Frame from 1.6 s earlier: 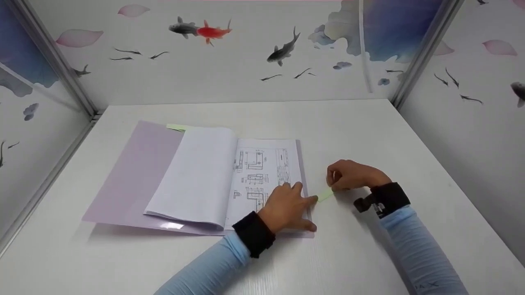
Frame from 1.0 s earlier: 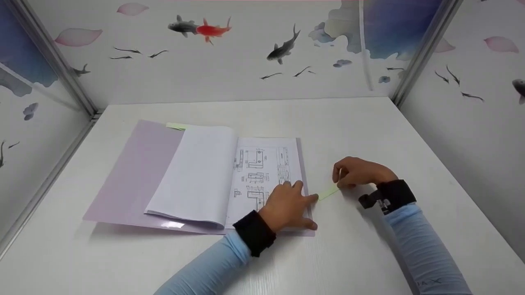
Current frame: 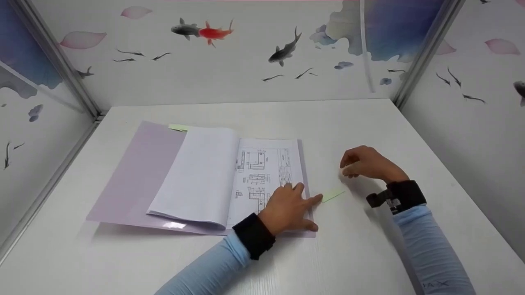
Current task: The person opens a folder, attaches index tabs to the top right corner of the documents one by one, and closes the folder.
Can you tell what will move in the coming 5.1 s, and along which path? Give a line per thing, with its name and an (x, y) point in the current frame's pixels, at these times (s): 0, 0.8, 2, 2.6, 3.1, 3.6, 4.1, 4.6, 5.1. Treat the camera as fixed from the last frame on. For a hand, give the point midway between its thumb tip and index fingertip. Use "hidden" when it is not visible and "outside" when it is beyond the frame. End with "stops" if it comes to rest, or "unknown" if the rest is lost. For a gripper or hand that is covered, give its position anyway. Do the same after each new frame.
green index tab: (342, 175) (313, 167) (290, 143) (290, 144) (293, 143) (295, 142) (301, 143) stops
left hand: (322, 213) (288, 214) (287, 214) (287, 215) (287, 215) (287, 216) (286, 215) (286, 213) (283, 218)
right hand: (345, 172) (316, 163) (295, 141) (299, 142) (301, 142) (306, 142) (301, 182) (299, 206) (298, 203)

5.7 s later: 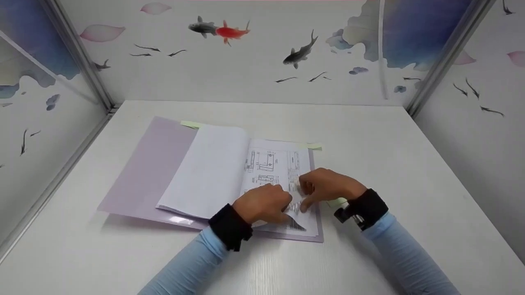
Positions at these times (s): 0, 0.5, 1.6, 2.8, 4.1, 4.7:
green index tab: (312, 146) (312, 146) (279, 109) (188, 126) stops
technical drawing sheet: (276, 180) (276, 178) (256, 168) (208, 174) stops
left hand: (285, 215) (281, 209) (233, 191) (203, 206) (294, 221) (323, 217)
right hand: (307, 201) (327, 197) (317, 206) (316, 206) (339, 203) (338, 200)

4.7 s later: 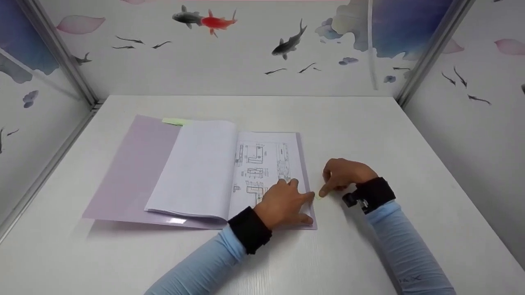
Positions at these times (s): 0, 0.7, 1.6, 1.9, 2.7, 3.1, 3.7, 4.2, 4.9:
green index tab: hidden (325, 192) (324, 195) (325, 195) (327, 191) (332, 187) (335, 174) (322, 170) (291, 137)
left hand: (313, 209) (314, 210) (315, 211) (315, 210) (315, 210) (315, 210) (315, 210) (300, 210) (300, 213)
right hand: (329, 192) (332, 187) (335, 188) (336, 189) (342, 185) (346, 183) (339, 172) (324, 168) (295, 135)

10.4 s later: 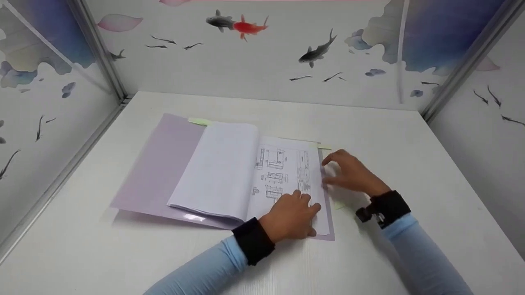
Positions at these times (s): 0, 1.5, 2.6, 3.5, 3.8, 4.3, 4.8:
technical drawing sheet: (286, 181) (286, 175) (218, 171) stops
left hand: (317, 220) (277, 203) (206, 211) (314, 224) (321, 223) (334, 222) (333, 223)
right hand: (325, 173) (320, 182) (315, 196) (348, 200) (346, 203) (347, 201) (350, 199)

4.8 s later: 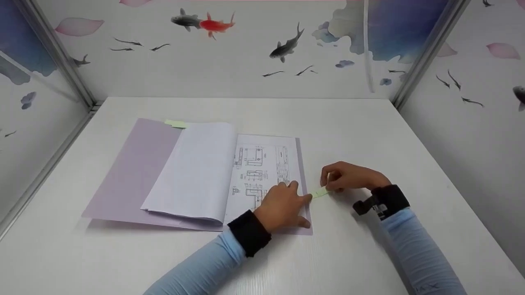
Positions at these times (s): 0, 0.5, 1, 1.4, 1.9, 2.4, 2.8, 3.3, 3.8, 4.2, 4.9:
green index tab: (320, 193) (319, 194) (320, 192) (321, 193) (321, 192) (326, 189) (339, 173) (314, 156) (293, 144) stops
left hand: (311, 213) (311, 213) (315, 210) (314, 211) (313, 213) (313, 213) (315, 211) (291, 205) stops
right hand: (327, 189) (329, 190) (328, 189) (328, 190) (331, 188) (339, 186) (343, 173) (317, 153) (297, 139) stops

